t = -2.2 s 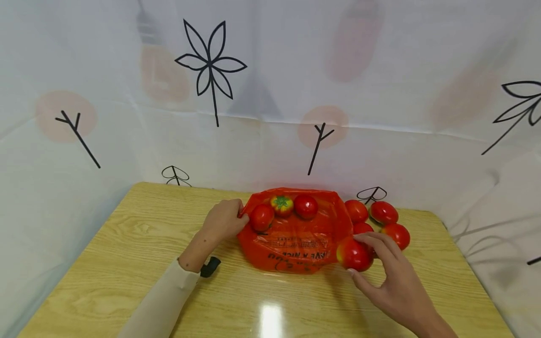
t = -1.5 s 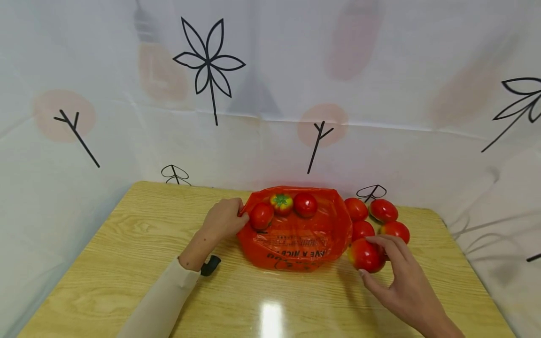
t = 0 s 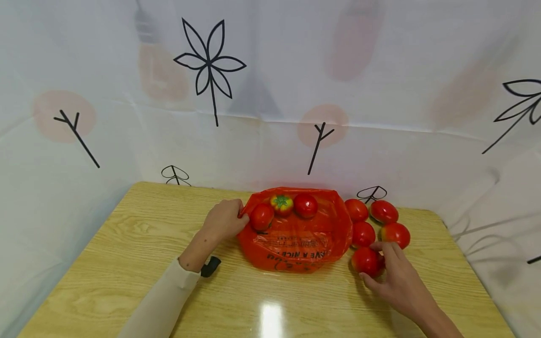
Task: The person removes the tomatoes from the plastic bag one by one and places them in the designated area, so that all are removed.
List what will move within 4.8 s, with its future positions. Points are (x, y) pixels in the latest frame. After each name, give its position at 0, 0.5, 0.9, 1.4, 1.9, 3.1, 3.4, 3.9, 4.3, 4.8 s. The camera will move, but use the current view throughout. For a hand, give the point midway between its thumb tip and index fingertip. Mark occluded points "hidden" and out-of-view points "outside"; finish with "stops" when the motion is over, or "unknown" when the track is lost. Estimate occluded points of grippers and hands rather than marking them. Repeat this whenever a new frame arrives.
right hand: (374, 265) (373, 265) (372, 265) (369, 260) (359, 252) (320, 232) (312, 228) (299, 225) (289, 224) (276, 217)

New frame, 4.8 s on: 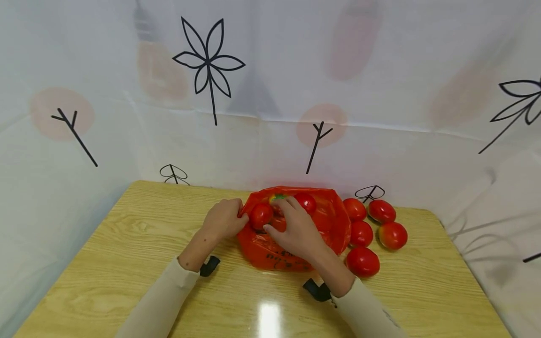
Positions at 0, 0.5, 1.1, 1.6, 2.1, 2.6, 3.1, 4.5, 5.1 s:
red tomato: (261, 217) (261, 217) (257, 219) (258, 223) (260, 225) (263, 226) (266, 224) (282, 228) (294, 234)
right hand: (275, 217) (268, 214) (263, 220) (264, 223) (265, 225) (267, 227) (270, 223) (287, 230) (300, 235)

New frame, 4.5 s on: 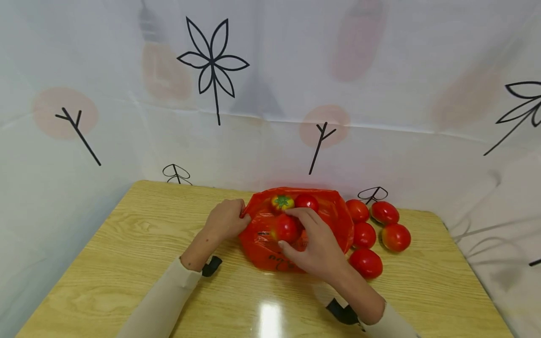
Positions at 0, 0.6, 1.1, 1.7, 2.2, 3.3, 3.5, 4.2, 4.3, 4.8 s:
red tomato: (285, 229) (297, 235) (307, 239) (319, 242) (330, 245) (357, 249) (360, 251) (372, 254) (373, 254) (382, 255)
right hand: (290, 230) (303, 235) (313, 239) (325, 243) (336, 246) (364, 252) (366, 253) (378, 254) (380, 254) (388, 255)

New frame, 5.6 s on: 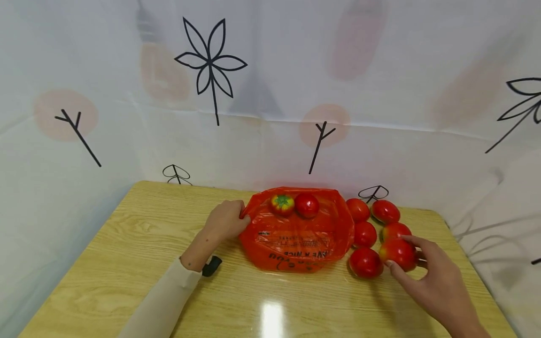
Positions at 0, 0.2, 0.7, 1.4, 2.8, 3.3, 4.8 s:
red tomato: (398, 254) (403, 256) (408, 259) (405, 264) stops
right hand: (403, 253) (408, 253) (414, 256) (412, 263) (411, 262) (412, 258) (367, 234)

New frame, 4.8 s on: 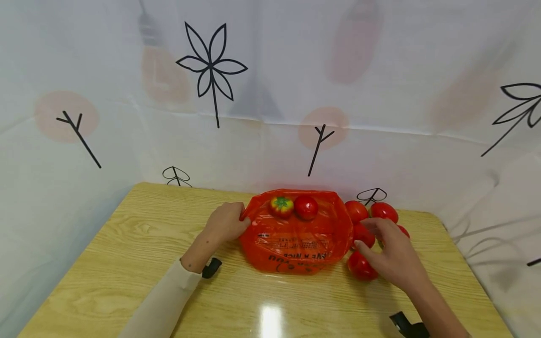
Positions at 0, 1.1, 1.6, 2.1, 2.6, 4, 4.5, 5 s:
right hand: (366, 236) (338, 218) (322, 215) (311, 211) (307, 209) (309, 214) stops

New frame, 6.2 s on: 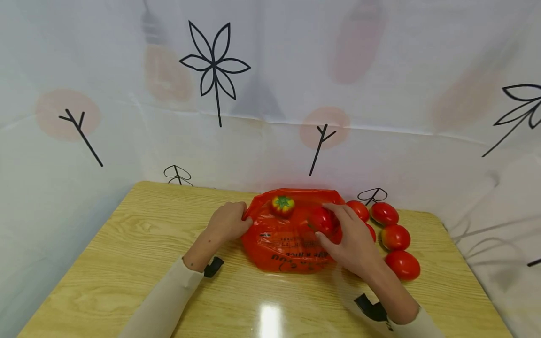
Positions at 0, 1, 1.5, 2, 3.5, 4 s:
red tomato: (321, 221) (355, 222) (373, 216) (387, 212) (420, 216) (415, 219)
right hand: (329, 221) (363, 223) (382, 217) (397, 211) (432, 214) (427, 217)

